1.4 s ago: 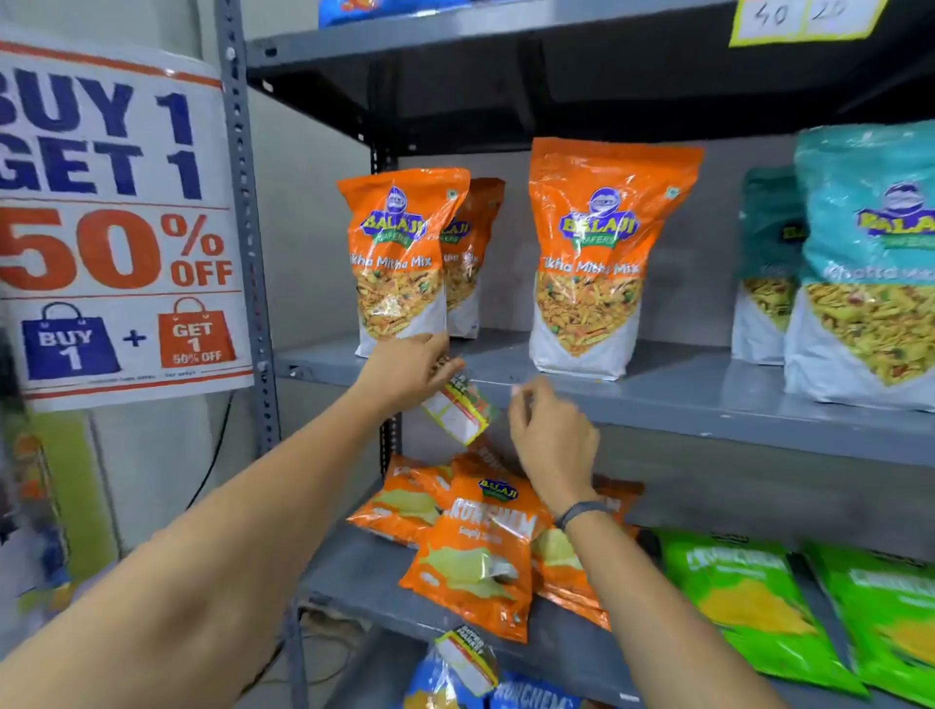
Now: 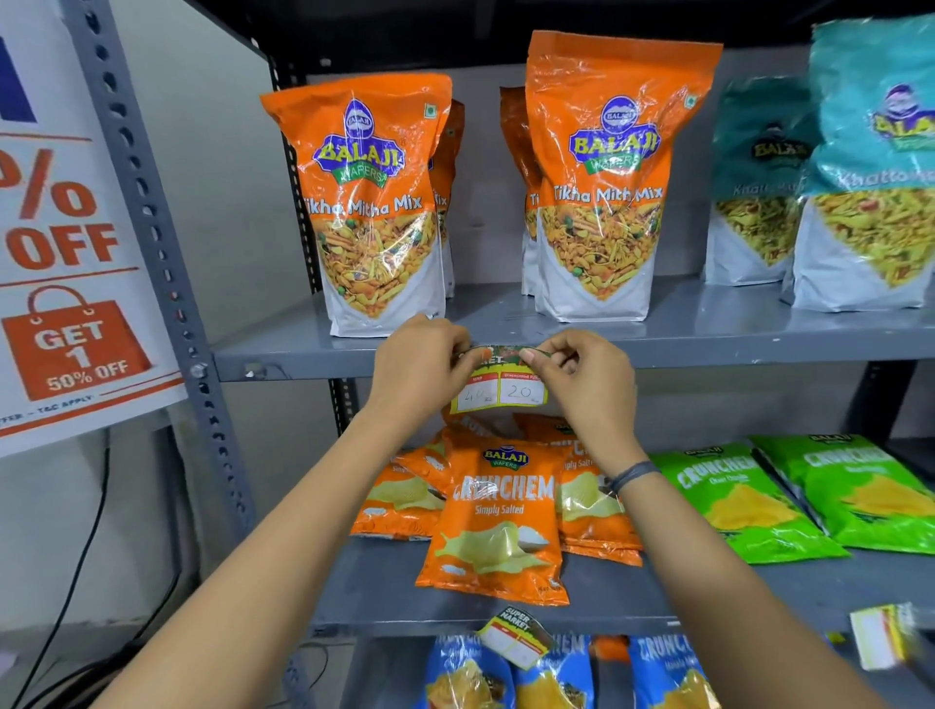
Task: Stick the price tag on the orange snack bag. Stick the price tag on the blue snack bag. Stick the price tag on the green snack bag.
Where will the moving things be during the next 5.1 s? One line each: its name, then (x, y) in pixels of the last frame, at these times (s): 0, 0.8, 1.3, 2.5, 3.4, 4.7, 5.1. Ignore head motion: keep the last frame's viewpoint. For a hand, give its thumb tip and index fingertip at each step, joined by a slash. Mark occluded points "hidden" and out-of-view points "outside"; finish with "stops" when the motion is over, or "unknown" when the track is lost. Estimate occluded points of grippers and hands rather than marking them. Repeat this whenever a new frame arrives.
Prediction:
yellow-bordered price tag: (881, 636) (881, 636) (881, 636) (881, 636) (881, 636) (890, 647) (904, 638)
left hand: (488, 343)/(455, 363) (741, 331)/(706, 335) outside outside outside/(900, 551) (859, 635)/(856, 643) (883, 610)/(854, 618)
right hand: (525, 346)/(538, 358) (828, 321)/(827, 324) outside outside outside outside (922, 617)/outside

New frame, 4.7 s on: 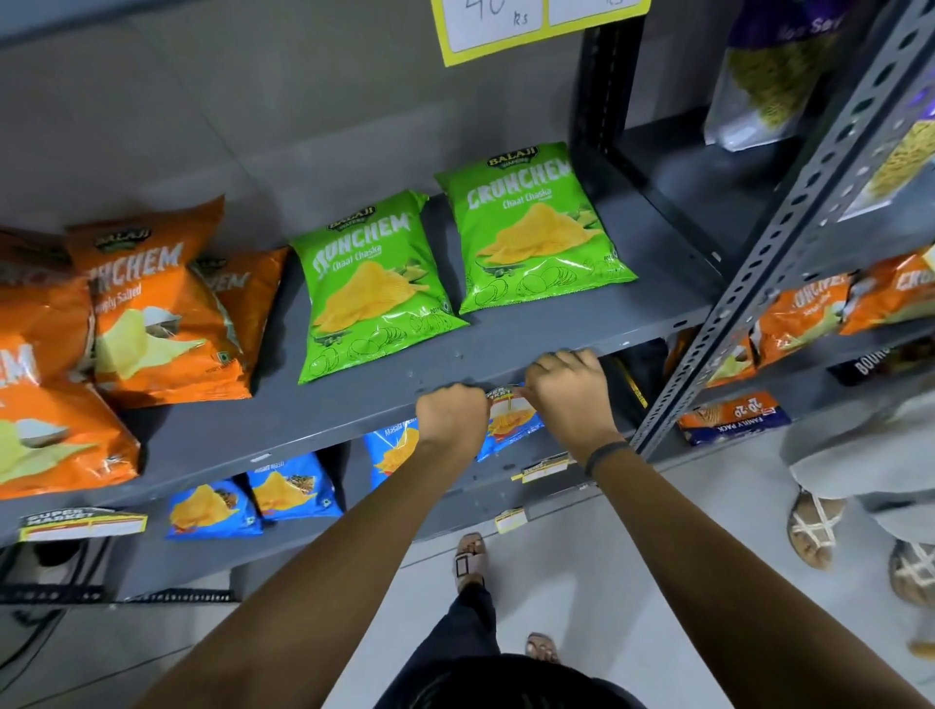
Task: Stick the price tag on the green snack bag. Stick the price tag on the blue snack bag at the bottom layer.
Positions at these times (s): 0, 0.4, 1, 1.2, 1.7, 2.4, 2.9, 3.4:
yellow-bordered price tag: (82, 523) (82, 523) (82, 523) (82, 523) (91, 525) (100, 547) (101, 528) (86, 531)
left hand: (462, 405)/(465, 409) (485, 376)/(465, 388) (356, 420)/(341, 433) (165, 482)/(163, 510) (52, 504)/(47, 504) (49, 545)/(39, 557) (58, 536)/(54, 550) (68, 506)/(6, 551)
right hand: (535, 413)/(545, 400) (518, 374)/(544, 368) (412, 415)/(428, 405) (267, 477)/(278, 480) (123, 515)/(128, 542) (146, 545)/(157, 536) (167, 555)/(149, 546) (97, 505)/(136, 493)

